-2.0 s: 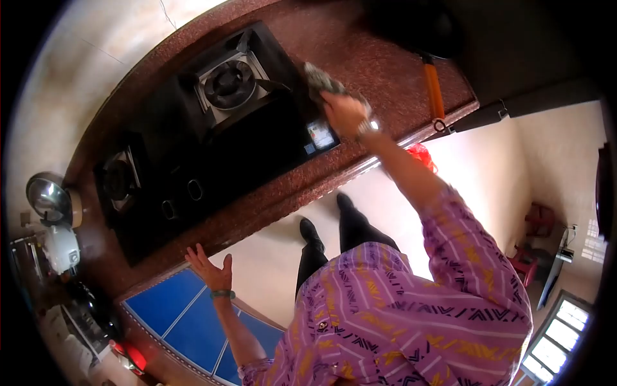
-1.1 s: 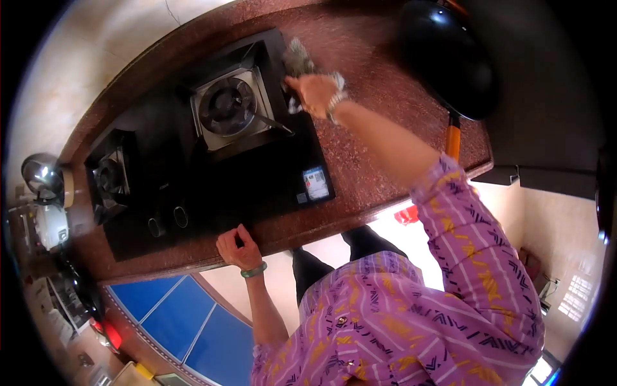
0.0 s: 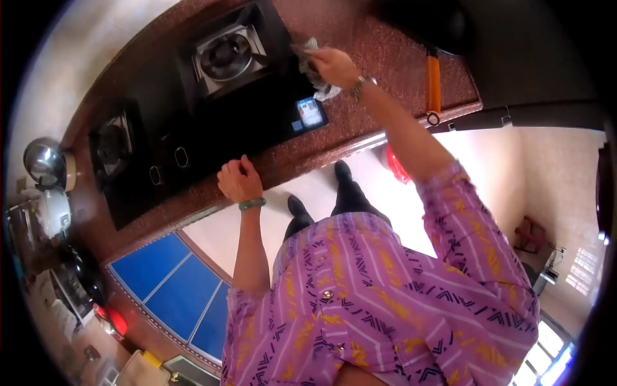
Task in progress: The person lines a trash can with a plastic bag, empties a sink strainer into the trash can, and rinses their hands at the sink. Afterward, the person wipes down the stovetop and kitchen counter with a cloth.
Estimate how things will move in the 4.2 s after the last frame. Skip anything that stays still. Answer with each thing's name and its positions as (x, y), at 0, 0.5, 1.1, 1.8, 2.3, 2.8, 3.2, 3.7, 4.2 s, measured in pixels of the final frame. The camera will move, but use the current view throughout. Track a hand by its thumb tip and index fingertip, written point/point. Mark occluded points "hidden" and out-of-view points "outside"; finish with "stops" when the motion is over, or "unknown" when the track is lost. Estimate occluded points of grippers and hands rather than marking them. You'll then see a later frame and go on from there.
gray cleaning cloth: (313, 69) (223, 130) (294, 95) (212, 162) (306, 112) (323, 118) (456, 69) (450, 70) (449, 57)
black wok with orange handle: (429, 21) (429, 21) (429, 21) (429, 21) (429, 21) (429, 21) (429, 21) (433, 7) (410, 10)
left hand: (243, 156)/(241, 165) (241, 159)/(239, 165) (243, 160)/(239, 162) (194, 193)/(194, 185) (194, 195)/(193, 183) (273, 134)/(271, 125) (440, 69)/(434, 73) (456, 66)/(449, 63) (435, 89)/(422, 83)
right hand: (311, 63)/(307, 61) (228, 150)/(219, 135) (285, 120)/(281, 108) (216, 174)/(207, 165) (300, 142)/(297, 123) (343, 148)/(339, 141) (452, 82)/(455, 74) (440, 72)/(441, 57) (425, 48)/(422, 37)

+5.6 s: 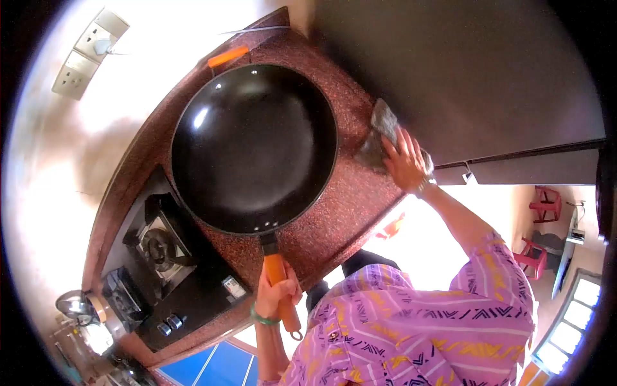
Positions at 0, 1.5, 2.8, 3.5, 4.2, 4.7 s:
gray cleaning cloth: (382, 137) (288, 250) (243, 247) (168, 156) (157, 185) (196, 257)
black wok with orange handle: (255, 149) (275, 106) stops
left hand: (293, 283)/(285, 266) (346, 257)/(343, 236) (225, 329)/(213, 328) (214, 320)/(203, 323) (194, 320)/(181, 321) (196, 322)/(183, 322)
right hand: (385, 156)/(384, 134) (316, 272)/(312, 263) (241, 264)/(237, 240) (160, 170)/(156, 157) (164, 195)/(154, 195) (205, 266)/(193, 261)

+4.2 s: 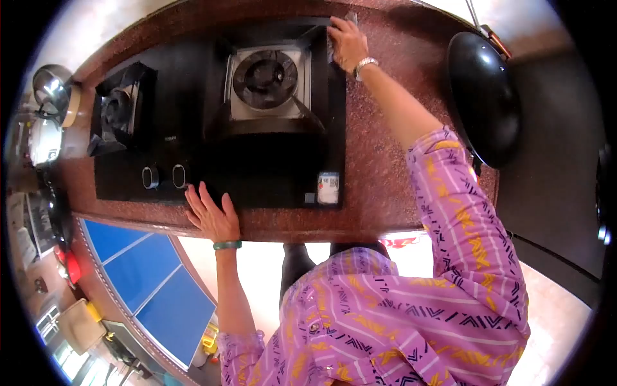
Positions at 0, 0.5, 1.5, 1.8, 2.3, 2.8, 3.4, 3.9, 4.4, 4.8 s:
gray cleaning cloth: (342, 31) (343, 126) (248, 177) (208, 178) (194, 179) (149, 142) (151, 195) (187, 207) (168, 213) (193, 223)
left hand: (224, 194)/(201, 183) (224, 198)/(202, 187) (217, 206)/(201, 191) (216, 207)/(203, 195) (199, 216)/(189, 206) (127, 203)/(115, 199) (127, 205)/(117, 195) (126, 205)/(120, 194) (128, 206)/(122, 194) (131, 206)/(123, 193)
right hand: (333, 45)/(325, 33) (336, 143)/(330, 127) (255, 194)/(242, 179) (218, 173)/(202, 163) (204, 179)/(190, 173) (158, 140)/(153, 129) (156, 213)/(152, 201) (197, 220)/(194, 209) (156, 226)/(160, 221) (191, 225)/(201, 221)

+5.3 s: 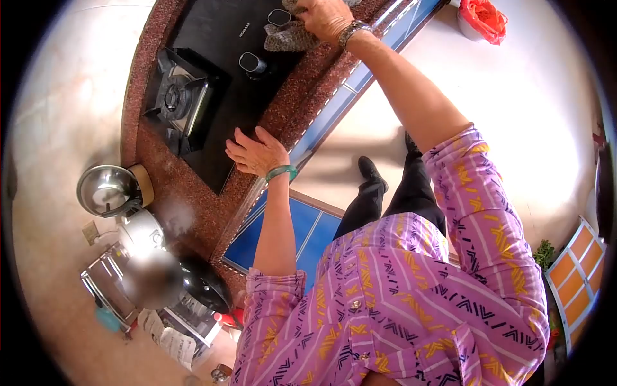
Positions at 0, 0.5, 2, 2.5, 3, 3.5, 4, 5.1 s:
gray cleaning cloth: (295, 35) (303, 43) (304, 31) (305, 32) (306, 32) (335, 13) (304, 8) (313, 19)
left hand: (257, 129)/(236, 131) (260, 129)/(239, 129) (260, 129)/(238, 129) (260, 129)/(239, 128) (261, 129)/(239, 129) (259, 45)/(248, 44) outside/(274, 7) outside/(275, 7)
right hand: (301, 11)/(303, 8) (296, 85)/(292, 68) (298, 19)/(300, 17) (299, 22)/(304, 18) (300, 22)/(297, 9) (347, 18)/outside (302, 26)/(307, 11) (298, 40)/(301, 36)

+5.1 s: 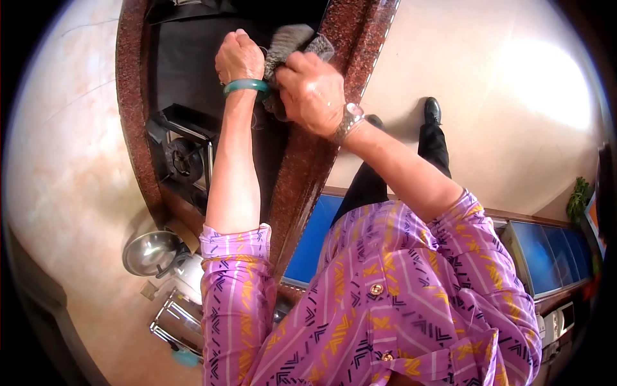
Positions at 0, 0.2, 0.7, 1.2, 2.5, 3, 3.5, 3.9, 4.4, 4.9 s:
gray cleaning cloth: (292, 50) (284, 44) (354, 24) (348, 30) (288, 96) (280, 114) (274, 119) (292, 106) (243, 144) (234, 236)
left hand: (240, 29)/(241, 40) (239, 28)/(241, 41) (241, 29)/(242, 44) (231, 41)/(244, 46) (230, 117)/(233, 110) (235, 117)/(237, 112) (234, 116)/(237, 113) (221, 141)/(227, 133) (251, 224)/(244, 222) (249, 246)/(243, 243)
right hand: (286, 83)/(288, 78) (287, 77)/(287, 72) outside (366, 8)/(368, 6) (303, 96)/(291, 90) (300, 125)/(290, 115) (296, 136)/(286, 129) (310, 102)/(299, 88) (238, 177)/(222, 165) (251, 238)/(239, 233)

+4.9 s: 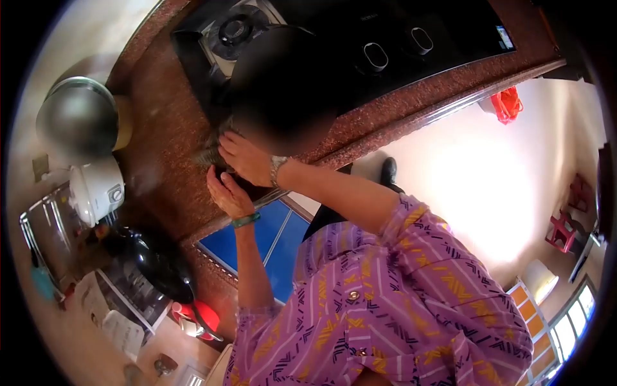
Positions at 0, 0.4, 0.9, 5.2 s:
gray cleaning cloth: (218, 148) (298, 74) (302, 129) hidden
left hand: (223, 172)/(214, 166) (235, 176)/(220, 166) (215, 133)/(200, 132) unknown
right hand: (236, 164)/(226, 147) (274, 110)/(269, 82) (302, 153)/(279, 136) unknown

